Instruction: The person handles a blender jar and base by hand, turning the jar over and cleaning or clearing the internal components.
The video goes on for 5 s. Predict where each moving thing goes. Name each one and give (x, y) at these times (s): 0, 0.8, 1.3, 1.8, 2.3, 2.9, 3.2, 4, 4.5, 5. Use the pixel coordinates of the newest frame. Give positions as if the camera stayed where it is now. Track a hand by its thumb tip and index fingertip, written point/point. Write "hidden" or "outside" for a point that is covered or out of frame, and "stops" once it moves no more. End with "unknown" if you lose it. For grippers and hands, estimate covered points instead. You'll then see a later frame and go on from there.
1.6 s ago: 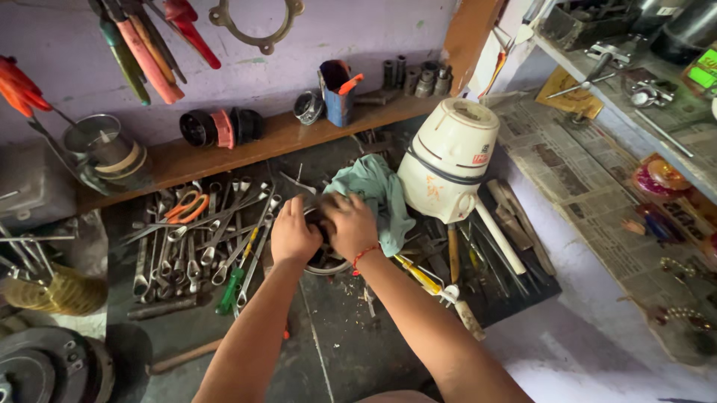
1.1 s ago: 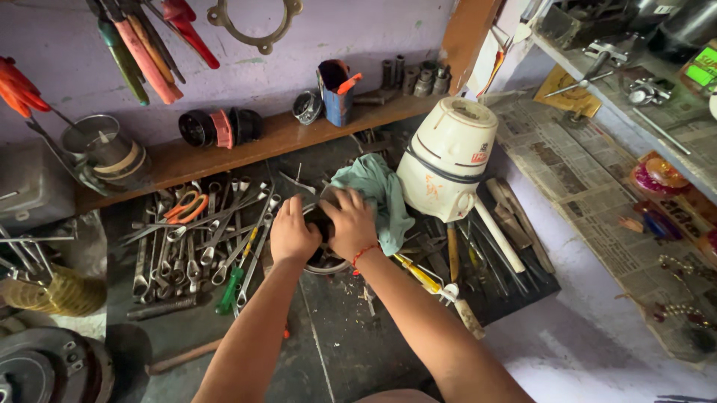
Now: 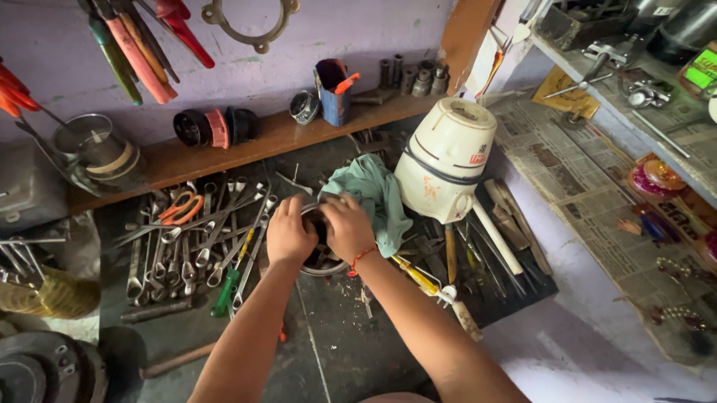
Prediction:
left hand: (307, 222)/(303, 197) (311, 226)/(305, 192) (305, 222)/(306, 196) (310, 222)/(316, 194) (313, 217)/(312, 198) (306, 220)/(302, 200) (300, 219)/(300, 214) (312, 218)/(315, 203) (301, 216)/(299, 197) (305, 217)/(304, 203)
right hand: (330, 220)/(322, 206) (329, 235)/(307, 213) (334, 227)/(324, 201) stops

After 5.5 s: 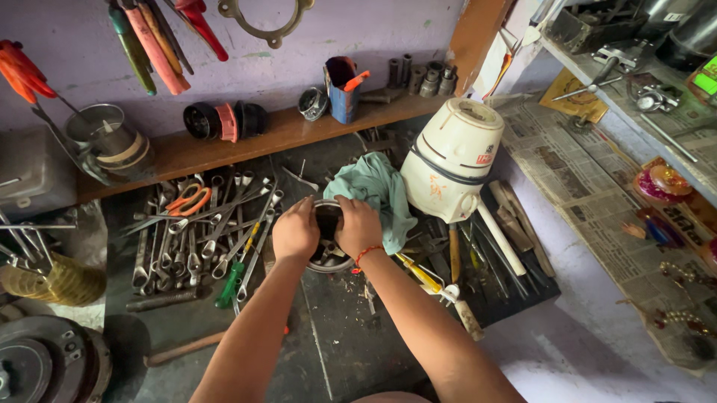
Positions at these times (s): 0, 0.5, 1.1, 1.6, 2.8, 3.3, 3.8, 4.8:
left hand: (312, 209)/(311, 197) (311, 207)/(309, 209) (309, 204)/(304, 212) (311, 202)/(302, 215) (307, 203)/(303, 212) (307, 201)/(306, 203) (328, 211)/(328, 202) (312, 222)/(304, 216)

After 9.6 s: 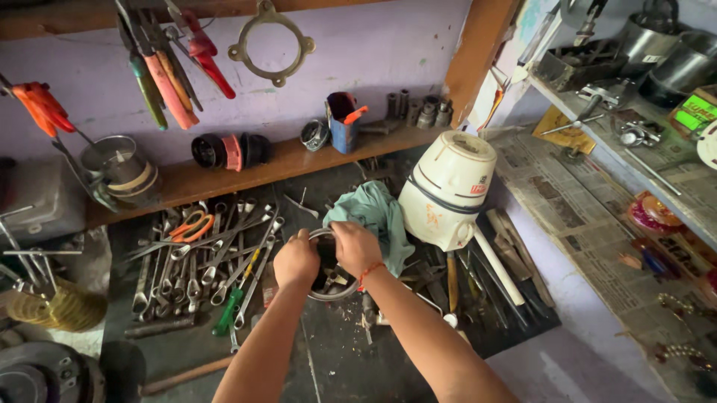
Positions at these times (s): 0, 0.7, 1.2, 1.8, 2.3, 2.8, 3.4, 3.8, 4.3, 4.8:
right hand: (336, 233)/(333, 228) (341, 233)/(332, 224) (346, 231)/(336, 222) (342, 230)/(334, 222) (345, 230)/(336, 221) (342, 229)/(333, 220) (345, 231)/(350, 229) (348, 226)/(352, 216) (344, 233)/(340, 228) (344, 233)/(341, 229)

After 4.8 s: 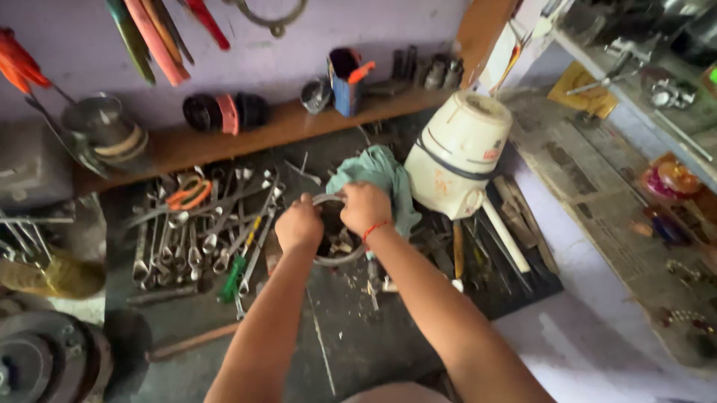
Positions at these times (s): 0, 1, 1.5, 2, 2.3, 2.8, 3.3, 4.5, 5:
small dark sandpaper piece: (344, 200) (344, 195) (332, 197) (331, 196) (348, 200) (335, 206) (309, 208) (298, 220) hidden
left hand: (317, 207)/(308, 207) (315, 207)/(308, 208) (314, 209)/(308, 210) (312, 209)/(307, 210) (316, 208)/(308, 209) (328, 212)/(328, 196) (308, 213)/(310, 198) (301, 226)/(296, 221) (316, 197)/(315, 195)

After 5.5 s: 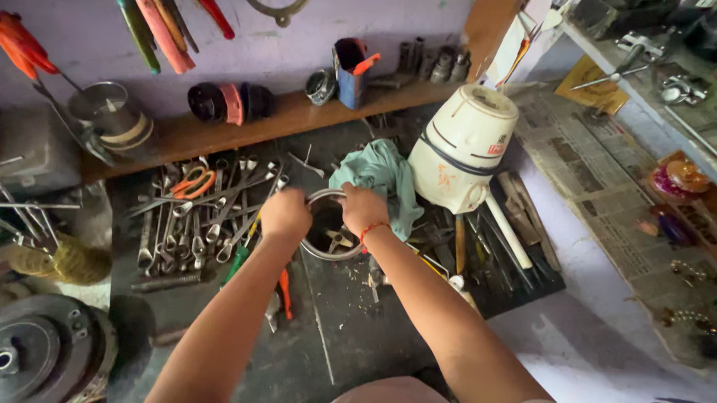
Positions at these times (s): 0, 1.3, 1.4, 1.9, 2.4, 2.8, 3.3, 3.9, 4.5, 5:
steel blender jar: (332, 225) (338, 224) (339, 222) (325, 220) (314, 216) (323, 220) (332, 220) stops
small dark sandpaper piece: hidden hidden hidden (308, 190) (306, 190) (318, 189) (328, 192) (327, 185) (327, 178) hidden
left hand: (308, 207)/(301, 207) (340, 186)/(339, 187) (340, 184)/(340, 186) (312, 191)/(304, 189) (317, 195)/(312, 187) (318, 193)/(320, 186) (323, 194)/(323, 188) (315, 188)/(313, 186) (318, 196)/(313, 192) (316, 198)/(317, 173)
right hand: (339, 199)/(348, 195) (346, 193)/(348, 189) (347, 192)/(348, 189) (337, 194)/(336, 186) (319, 203)/(318, 184) (327, 196)/(328, 185) (333, 189)/(336, 186) (333, 206)/(323, 190) (343, 202)/(339, 188) (339, 205)/(341, 175)

